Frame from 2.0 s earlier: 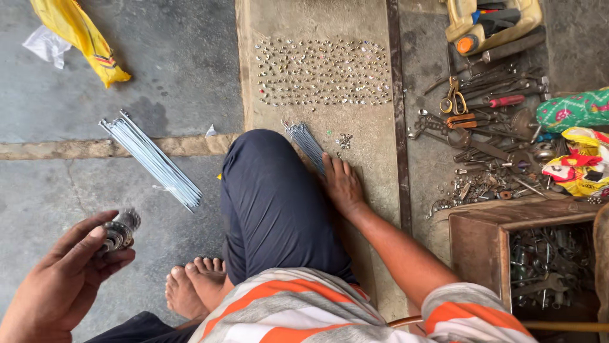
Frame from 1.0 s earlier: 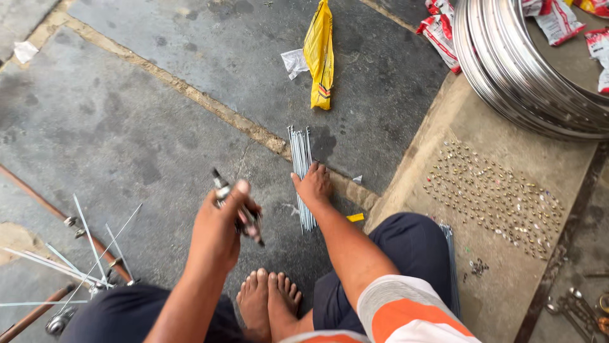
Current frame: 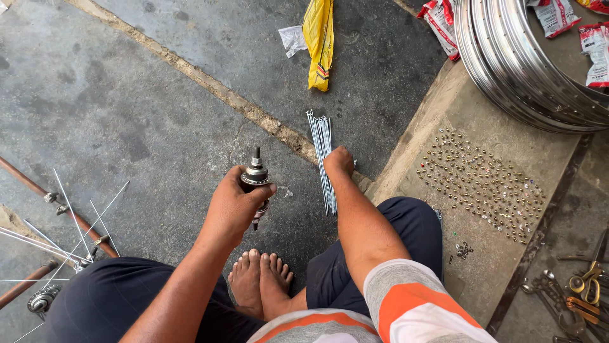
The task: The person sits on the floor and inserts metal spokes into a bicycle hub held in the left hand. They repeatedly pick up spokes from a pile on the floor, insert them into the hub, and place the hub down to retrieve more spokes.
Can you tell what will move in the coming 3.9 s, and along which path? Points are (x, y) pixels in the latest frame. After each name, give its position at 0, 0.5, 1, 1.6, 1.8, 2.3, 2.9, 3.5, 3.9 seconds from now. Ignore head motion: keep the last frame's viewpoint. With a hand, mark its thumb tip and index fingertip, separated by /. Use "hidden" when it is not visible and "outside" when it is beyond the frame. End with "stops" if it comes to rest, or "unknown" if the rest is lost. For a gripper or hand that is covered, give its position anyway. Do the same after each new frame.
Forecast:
metal bicycle hub: (255, 185) (261, 182) (262, 181) (263, 171) (269, 173) (277, 182) (280, 183) (281, 177) (283, 178)
small bunch of metal spokes: hidden (338, 143) (335, 158) (341, 132) (346, 130) (406, 159) (363, 157) (365, 147) (366, 160)
left hand: (275, 187)/(260, 177) (277, 187)/(264, 178) (276, 187)/(263, 176) (276, 183)/(266, 172) (282, 185)/(276, 165) (289, 194)/(292, 169) (293, 196)/(293, 174) (292, 190)/(289, 171) (294, 191)/(288, 172)
right hand: (336, 152)/(336, 155) (337, 153)/(345, 151) (339, 154)/(338, 157) (338, 129)/(332, 130) (339, 137)/(331, 134) (372, 168)/(371, 148) (324, 173)/(325, 158) (336, 174)/(335, 163) (334, 168)/(336, 155)

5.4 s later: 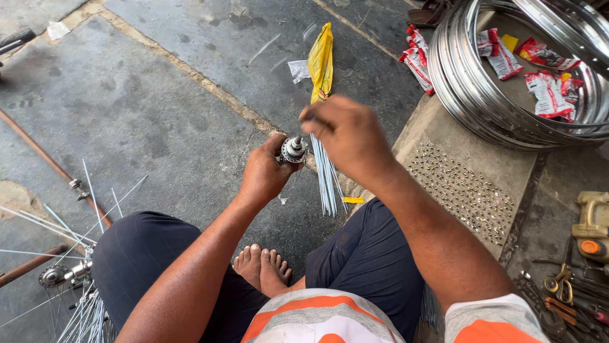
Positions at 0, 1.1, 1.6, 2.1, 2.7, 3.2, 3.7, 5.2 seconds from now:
small bunch of metal spokes: (310, 112) (353, 93) (355, 100) (371, 83) (332, 133) (378, 87) (311, 128) hidden
left hand: (304, 164)/(292, 142) (309, 170)/(295, 143) (308, 169)/(292, 147) (308, 170)/(292, 149) (311, 171)/(289, 149) (310, 171)/(287, 152) stops
right hand: (311, 127)/(313, 121) (329, 102)/(327, 95) (339, 114)/(335, 109) (352, 81)/(347, 76) (326, 138)/(326, 134) (359, 84)/(352, 80) (306, 143)/(313, 136) (321, 157)/(314, 128)

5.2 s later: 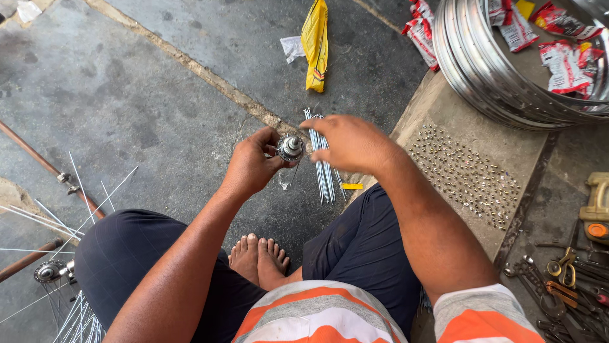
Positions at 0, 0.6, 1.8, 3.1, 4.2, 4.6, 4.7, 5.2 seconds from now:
metal bicycle hub: (291, 148) (279, 134) (284, 133) (290, 133) stops
small bunch of metal spokes: hidden hidden (397, 76) (311, 90) (378, 82) (307, 84) (299, 86) (310, 78)
left hand: (294, 164)/(278, 147) (285, 143)/(267, 139) (288, 141)/(273, 142) (292, 145)/(277, 144) stops
right hand: (316, 150)/(308, 120) (325, 154)/(333, 150) (380, 81)/(384, 71) (310, 109)/(311, 97) (359, 86)/(365, 77) (299, 101)/(305, 85) (292, 103)/(298, 87) (296, 85)/(304, 72)

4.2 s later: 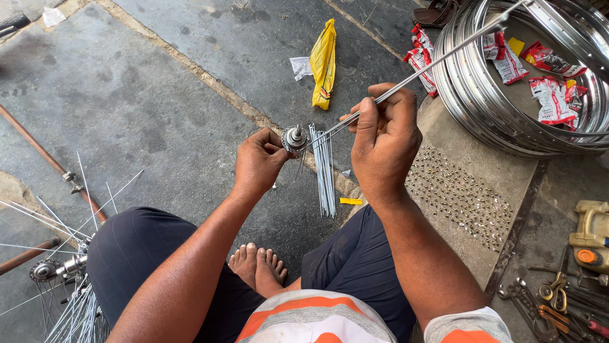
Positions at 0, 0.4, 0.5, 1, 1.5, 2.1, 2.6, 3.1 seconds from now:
small bunch of metal spokes: (383, 97) (317, 94) (309, 95) (319, 89) (358, 80) (289, 101) (337, 126) (370, 93)
right hand: (365, 100)/(370, 92) (308, 109)/(315, 95) (301, 111)/(308, 97) (306, 95)/(315, 83) (343, 83)/(351, 74) (288, 117)/(295, 105) (334, 136)/(332, 134) (354, 95)/(357, 91)

